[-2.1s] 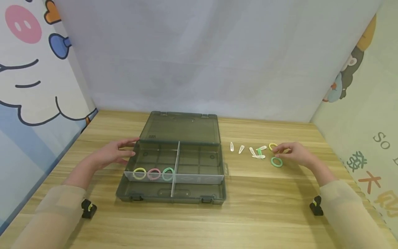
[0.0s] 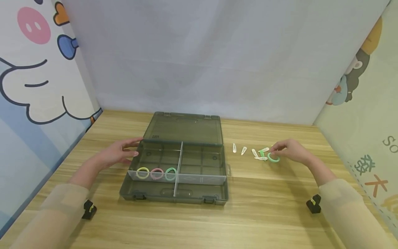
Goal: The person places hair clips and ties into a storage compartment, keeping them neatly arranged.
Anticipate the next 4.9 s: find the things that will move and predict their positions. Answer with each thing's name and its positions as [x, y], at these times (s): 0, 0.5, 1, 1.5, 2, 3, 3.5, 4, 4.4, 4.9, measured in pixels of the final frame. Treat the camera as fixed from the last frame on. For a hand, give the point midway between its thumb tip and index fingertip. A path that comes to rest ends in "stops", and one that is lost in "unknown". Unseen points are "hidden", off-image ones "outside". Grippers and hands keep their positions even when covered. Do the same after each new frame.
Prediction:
green hair tie: [274, 158] [264, 146] [253, 132] [238, 120] [215, 117] [172, 131] [161, 143] [151, 155] [148, 159] [149, 160]
right hand: [264, 151] [255, 141] [245, 128] [230, 116] [209, 114] [168, 128] [158, 137] [148, 149] [145, 154] [145, 155]

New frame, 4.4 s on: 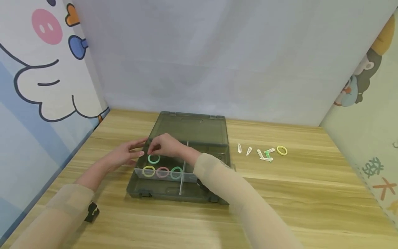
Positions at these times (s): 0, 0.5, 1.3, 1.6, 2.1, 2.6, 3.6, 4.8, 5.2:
right hand: [150, 153] [151, 154] [155, 155] [163, 156] [181, 156] [204, 149] [259, 138] [278, 140] [275, 143]

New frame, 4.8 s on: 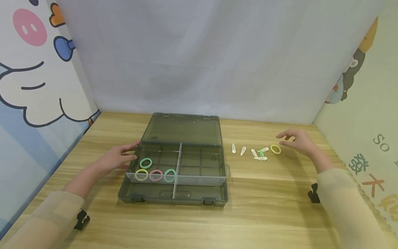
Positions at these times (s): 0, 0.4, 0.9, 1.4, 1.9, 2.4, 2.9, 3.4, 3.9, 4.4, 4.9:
yellow hair tie: [275, 149] [275, 149] [275, 149] [276, 149] [275, 150] [276, 145] [273, 138] [269, 129] [258, 121] [242, 111] [219, 104]
right hand: [271, 139] [268, 142] [267, 144] [266, 145] [266, 144] [266, 140] [264, 133] [260, 125] [250, 116] [235, 107] [213, 102]

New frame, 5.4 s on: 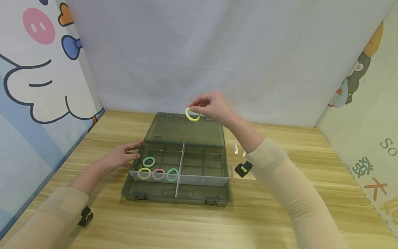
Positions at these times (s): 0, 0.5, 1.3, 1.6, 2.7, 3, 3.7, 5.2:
yellow hair tie: [193, 114] [168, 127] [160, 155] [160, 160] stops
right hand: [188, 110] [165, 123] [155, 149] [155, 155] [159, 155] [163, 152] [180, 145] [237, 145]

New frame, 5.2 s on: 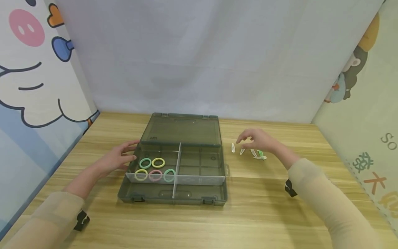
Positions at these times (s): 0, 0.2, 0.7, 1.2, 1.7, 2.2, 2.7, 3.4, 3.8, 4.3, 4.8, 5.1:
white snap hair clip: [243, 151] [243, 151] [242, 151] [241, 151] [237, 150] [236, 148] [233, 144] [218, 140] [206, 142] [191, 155] [186, 169] [186, 175]
right hand: [234, 144] [235, 146] [237, 150] [236, 150] [233, 148] [233, 145] [229, 143] [215, 139] [204, 141] [190, 154] [185, 166] [185, 172]

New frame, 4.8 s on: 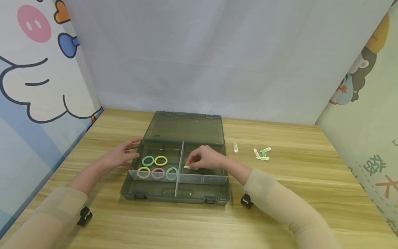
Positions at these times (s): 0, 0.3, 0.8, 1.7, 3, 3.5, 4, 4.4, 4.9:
right hand: [187, 164] [187, 170] [187, 170] [195, 160] [223, 141] [227, 142] [228, 145] stops

